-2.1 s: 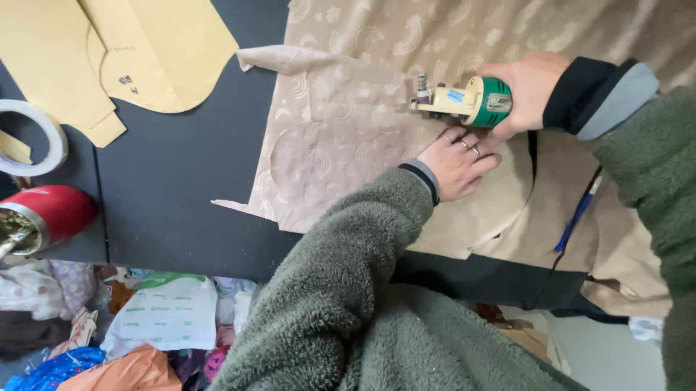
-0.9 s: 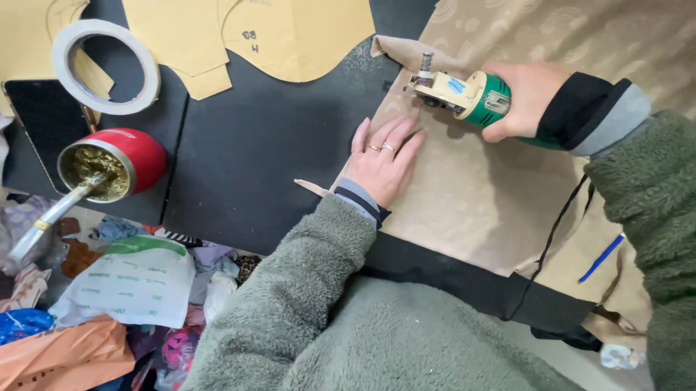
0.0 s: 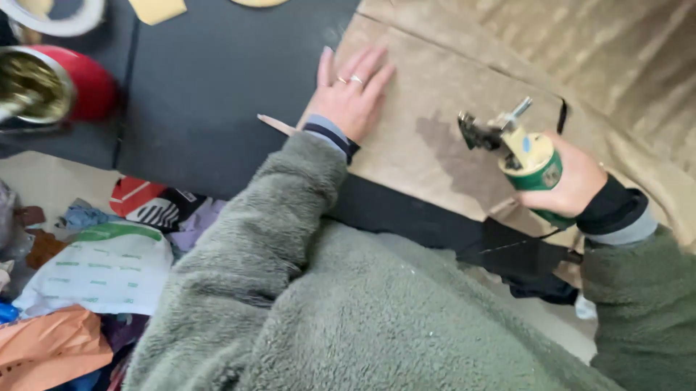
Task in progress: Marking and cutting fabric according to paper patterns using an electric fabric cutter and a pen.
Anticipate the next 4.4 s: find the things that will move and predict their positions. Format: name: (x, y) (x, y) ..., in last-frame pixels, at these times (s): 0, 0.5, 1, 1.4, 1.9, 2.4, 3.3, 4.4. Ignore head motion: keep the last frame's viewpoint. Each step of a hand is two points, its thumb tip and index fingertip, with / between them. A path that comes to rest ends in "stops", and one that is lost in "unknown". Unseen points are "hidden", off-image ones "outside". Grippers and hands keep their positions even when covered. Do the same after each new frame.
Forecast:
green electric fabric cutter: (524, 161) (545, 254) (545, 244) (535, 234) (519, 214) (483, 190) (410, 182) (367, 169)
left hand: (382, 105)/(393, 75) (408, 223)/(429, 208) (441, 237)/(462, 220) (446, 236)/(465, 218) (443, 232)/(462, 218) (438, 233)/(453, 219) (347, 204)/(359, 189) (297, 182)/(305, 177)
right hand: (516, 196)/(517, 152) (549, 287)/(546, 249) (550, 273)/(547, 238) (541, 265)/(539, 226) (524, 247)/(520, 203) (488, 225)/(484, 178) (407, 216)/(411, 176) (353, 159)/(362, 158)

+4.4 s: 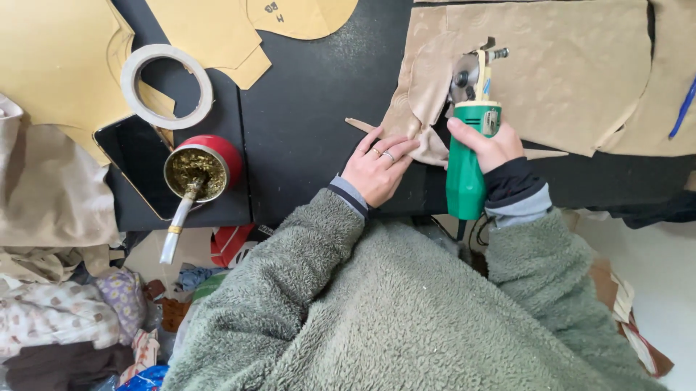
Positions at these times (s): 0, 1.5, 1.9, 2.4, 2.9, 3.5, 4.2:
green electric fabric cutter: (472, 130) (501, 96) (518, 161) (591, 164) (605, 102) (607, 119) (625, 122)
beige fabric offcut with pointed tip: (413, 109) (116, 258) hidden hidden hidden hidden hidden
long beige fabric strip: hidden hidden outside outside (457, 10) (302, 152) hidden
left hand: (400, 167)/(407, 159) (90, 282)/(96, 285) (257, 246)/(245, 239) (493, 14)/outside (513, 17)/(498, 3) (303, 211)/(288, 204) (342, 174)/(342, 162)
right hand: (456, 124)/(460, 121) (492, 103)/(496, 104) (501, 164)/(503, 157) (559, 168)/(560, 153) (562, 111)/(575, 91) (563, 135)/(610, 128) (521, 147)/(521, 138)

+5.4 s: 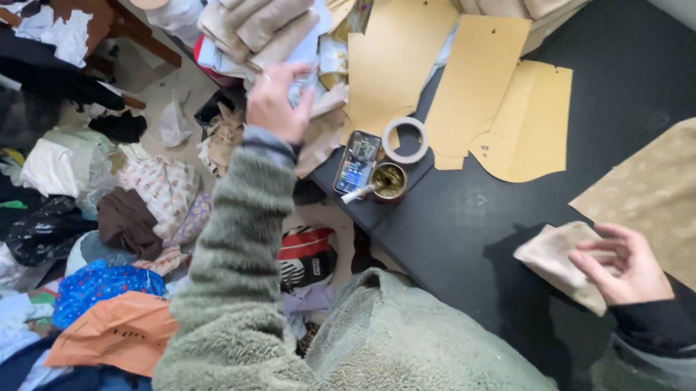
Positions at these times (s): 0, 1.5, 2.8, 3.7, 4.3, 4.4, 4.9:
large beige patterned fabric: (652, 185) (652, 185) (652, 185) (652, 185) (652, 185) (652, 185) outside
cut beige fabric sleeve piece: (565, 261) (484, 173) (553, 261) hidden hidden hidden hidden
folded stack of beige fabric pieces: hidden (557, 101) outside (506, 254) outside outside hidden
left hand: (311, 91)/(305, 69) (291, 18)/outside (526, 233)/(519, 229) (484, 264)/(465, 230) (693, 17)/outside outside (623, 244)/(618, 213)
right hand: (579, 260)/(601, 229) (526, 128)/(495, 129) outside (526, 311)/(505, 303) (577, 358)/(574, 341) (602, 388)/(613, 385) outside

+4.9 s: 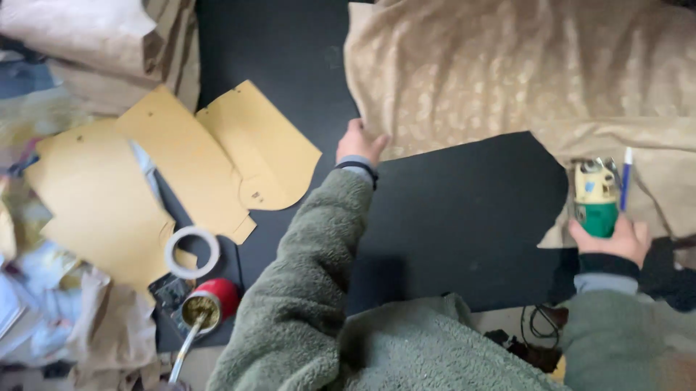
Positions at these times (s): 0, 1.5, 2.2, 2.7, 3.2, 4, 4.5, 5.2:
green electric fabric cutter: (595, 201) (458, 224) stops
blue pen with white cap: (625, 179) (500, 252) hidden hidden (451, 259) stops
large beige patterned fabric: (522, 76) (585, 142) (565, 160) (573, 167) outside (567, 181) (577, 157) (562, 138)
left hand: (387, 136)/(365, 121) (388, 140)/(380, 141) (483, 251)/(498, 219) (461, 263)/(469, 220) unknown
right hand: (575, 229)/(610, 225) (504, 260)/(506, 251) outside (648, 162)/(593, 161) outside/(567, 11) outside outside outside

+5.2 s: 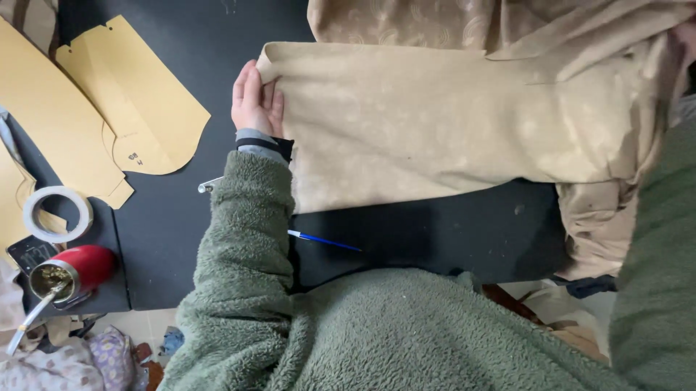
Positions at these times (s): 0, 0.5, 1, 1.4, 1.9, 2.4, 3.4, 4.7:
large beige patterned fabric: (478, 109) (468, 134) (436, 126) (437, 144) (443, 146) (435, 129) (443, 164) (423, 195)
left hand: (253, 73)/(254, 64) (296, 186)/(271, 171) (295, 186)/(281, 187) (295, 230)/(284, 227) (279, 179)/(276, 178) (254, 165)/(256, 164) (359, 116)/(332, 99) (262, 213)/(254, 202)
right hand: (653, 25)/(637, 30) (551, 189)/(541, 194) (521, 171)/(524, 166) (567, 199)/(561, 197) (587, 162)/(584, 155) (604, 188)/(602, 187) (515, 112)/(532, 103) (557, 194)/(559, 179)

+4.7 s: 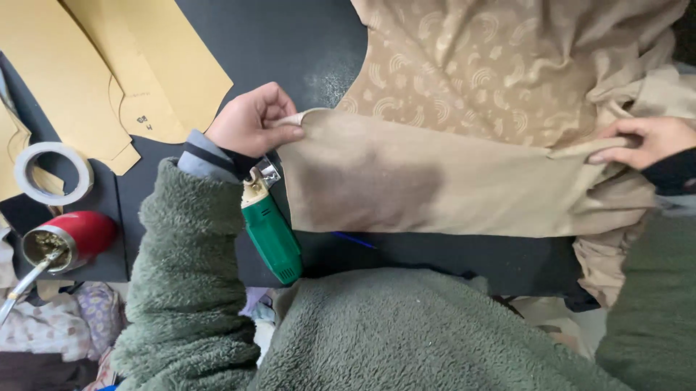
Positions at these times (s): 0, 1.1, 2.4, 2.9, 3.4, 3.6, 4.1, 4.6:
blue pen with white cap: (353, 240) (353, 240) (366, 163) (364, 154) stops
large beige patterned fabric: (478, 141) (270, 115) stops
wide yellow paper pattern: (11, 147) (11, 147) (11, 147) outside (3, 187) (15, 164) (121, 83) (151, 72)
left hand: (300, 139)/(292, 124) (403, 234)/(399, 182) (72, 150)/(49, 154) (80, 161)/(38, 168) (31, 149)/(1, 155) (1, 114)/outside (20, 133)/(3, 138) outside
right hand: (597, 160)/(600, 145) (450, 192)/(462, 187) (370, 172)/(375, 163) (367, 166)/(371, 157) stops

